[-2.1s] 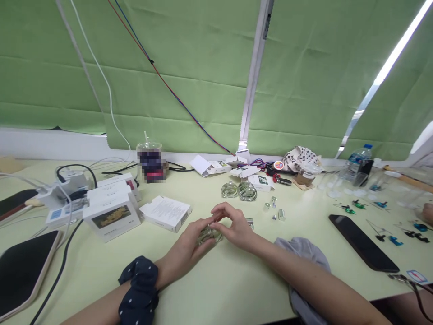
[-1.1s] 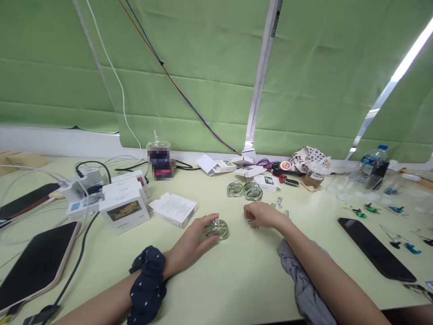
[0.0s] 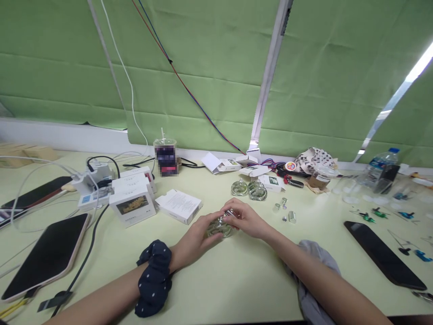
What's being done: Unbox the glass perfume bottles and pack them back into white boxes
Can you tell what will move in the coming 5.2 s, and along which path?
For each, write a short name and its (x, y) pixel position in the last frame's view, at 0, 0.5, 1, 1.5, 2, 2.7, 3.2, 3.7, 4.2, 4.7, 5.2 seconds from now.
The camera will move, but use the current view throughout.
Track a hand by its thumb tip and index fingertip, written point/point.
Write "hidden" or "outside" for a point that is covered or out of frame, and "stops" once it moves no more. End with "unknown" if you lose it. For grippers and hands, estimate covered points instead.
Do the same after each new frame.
round glass perfume bottle: (220, 228) (219, 229) (220, 228) (220, 229) (218, 230) (217, 231) (217, 233) (219, 231) (222, 230) (225, 229) (237, 214)
silver perfume cap: (229, 213) (231, 213) (234, 208) (231, 208) (221, 213) (220, 219) (220, 219) (223, 219) (225, 218) (229, 216) (245, 199)
white perfume box with flower picture: (180, 205) (180, 205) (180, 205) (180, 205) (180, 205) (180, 205) (184, 205) (186, 207) (186, 207) (195, 215) (203, 228)
left hand: (220, 235)/(222, 213) (220, 234)/(221, 216) (219, 235)/(220, 216) (219, 235)/(220, 215) (220, 235)/(216, 203) (220, 237)/(224, 214) (190, 215)/(185, 202) (188, 213)/(172, 195) (191, 215)/(169, 193) (187, 213)/(180, 197) (196, 225)/(198, 209)
right hand: (221, 218)/(219, 216) (220, 218)/(219, 217) (228, 209)/(221, 208) (228, 212)/(226, 209) (216, 220)/(215, 209) (214, 226)/(218, 219) (217, 232)/(217, 211) (223, 238)/(225, 230) (226, 240)/(218, 216) (229, 236)/(229, 226) (238, 222)/(239, 209)

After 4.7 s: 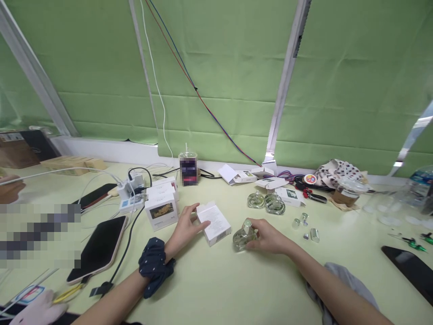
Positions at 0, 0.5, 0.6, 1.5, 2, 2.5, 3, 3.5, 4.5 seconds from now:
round glass perfume bottle: (244, 238) (255, 225) (258, 209) (230, 222) (228, 221) hidden hidden hidden hidden
silver perfume cap: (248, 226) (263, 209) (271, 196) (234, 214) (233, 217) hidden hidden hidden hidden
white perfume box with flower picture: (214, 223) (222, 236) (225, 238) (232, 235) (233, 237) (231, 237) (229, 233) (229, 234) (227, 236)
left hand: (207, 220)/(201, 205) (216, 231)/(218, 217) (219, 235)/(222, 220) (220, 242)/(229, 231) (219, 240)/(229, 229) (220, 239)/(228, 228) (220, 236)/(219, 217) (215, 230)/(222, 223) (220, 223)/(212, 227)
right hand: (247, 246)/(247, 236) (257, 232)/(257, 219) (261, 217)/(260, 203) (232, 229)/(223, 210) (230, 227)/(224, 216) (230, 225)/(220, 224) (234, 215)/(234, 212) (235, 221)/(234, 212) (239, 232)/(234, 219)

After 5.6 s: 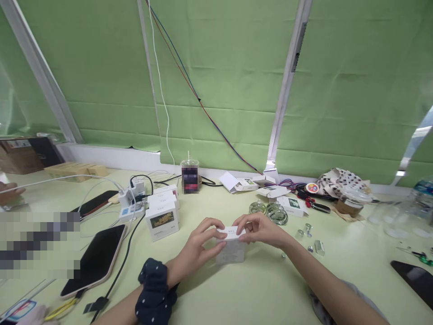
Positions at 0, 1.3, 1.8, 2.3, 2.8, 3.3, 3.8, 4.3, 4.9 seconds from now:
white perfume box with flower picture: (230, 248) (225, 242) (179, 234) (170, 222) (161, 231) stops
white perfume box with flower picture: (246, 184) (246, 184) (246, 184) (246, 184) (246, 184) (242, 186) (233, 195) (228, 218) (235, 217)
white cardboard insert: (229, 181) (229, 181) (229, 181) (229, 181) (229, 181) (219, 185) (208, 205) (207, 235) (211, 220)
left hand: (223, 241)/(226, 240) (222, 244)/(236, 228) (172, 225)/(185, 218) (164, 225)/(171, 212) (186, 242)/(202, 224) (202, 247)/(214, 235) (212, 237)/(215, 221) (220, 251)/(219, 225) (203, 232)/(211, 223)
right hand: (240, 241)/(238, 236) (235, 253)/(220, 242) (234, 250)/(225, 243) (235, 215)/(231, 211) (226, 193)/(229, 178) (222, 195)/(224, 184) (217, 218)/(216, 205) (235, 248)/(225, 218) (236, 239)/(228, 224)

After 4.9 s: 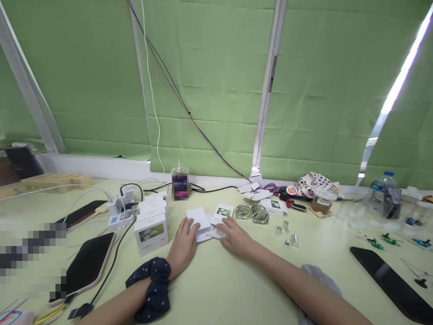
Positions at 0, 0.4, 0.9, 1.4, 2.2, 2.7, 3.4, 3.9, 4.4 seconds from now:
white perfume box with flower picture: (221, 218) (221, 231) (222, 233) (221, 233) (223, 228) (224, 222) stops
white cardboard insert: (198, 220) (203, 220) (208, 212) stops
left hand: (192, 235)/(200, 226) (189, 226)/(196, 220) (207, 241)/(211, 230) (217, 249)/(220, 228) (217, 245)/(221, 231) (218, 243)/(221, 230) stops
right hand: (222, 239)/(216, 227) (228, 255)/(223, 251) (232, 256)/(229, 258) (233, 252)/(226, 249) (231, 247)/(231, 233) (233, 253)/(235, 242) (232, 245)/(236, 240) (232, 243)/(236, 240) (233, 241)/(235, 239)

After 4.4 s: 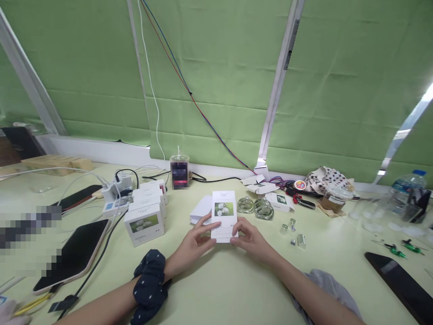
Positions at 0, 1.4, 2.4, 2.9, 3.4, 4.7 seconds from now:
white perfume box with flower picture: (224, 217) (224, 216) (219, 229) (219, 258) (212, 255) (213, 256)
white cardboard insert: (201, 209) (201, 209) (201, 209) (201, 209) (189, 217) hidden
left hand: (217, 238)/(221, 224) (218, 241)/(220, 223) (222, 247)/(222, 226) (212, 278)/(224, 256) (202, 284)/(215, 249) (212, 249)/(209, 222)
right hand: (233, 239)/(235, 237) (231, 245)/(234, 237) (228, 253)/(223, 267) (222, 209)/(226, 214) (206, 202)/(206, 205) (217, 221)/(216, 219)

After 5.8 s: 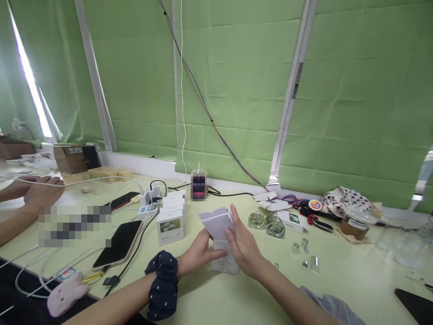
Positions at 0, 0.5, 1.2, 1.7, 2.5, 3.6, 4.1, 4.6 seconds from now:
white perfume box with flower picture: (225, 258) (226, 257) (225, 256) (222, 250) (221, 250) (223, 247) stops
white cardboard insert: (217, 225) (219, 224) (222, 223) (220, 221) (223, 222) (225, 230) stops
left hand: (226, 250)/(225, 228) (226, 251)/(225, 231) (225, 251)/(222, 222) (223, 247)/(221, 220) (215, 229)/(223, 220) (217, 226)/(221, 231) (217, 231)/(219, 229) (215, 237)/(217, 232)
right hand: (229, 230)/(231, 206) (231, 226)/(227, 226) (236, 224)/(232, 222) (230, 231)/(229, 226) (228, 233)/(231, 226) (232, 239)/(228, 243) (237, 245)/(227, 232) (274, 264)/(269, 254)

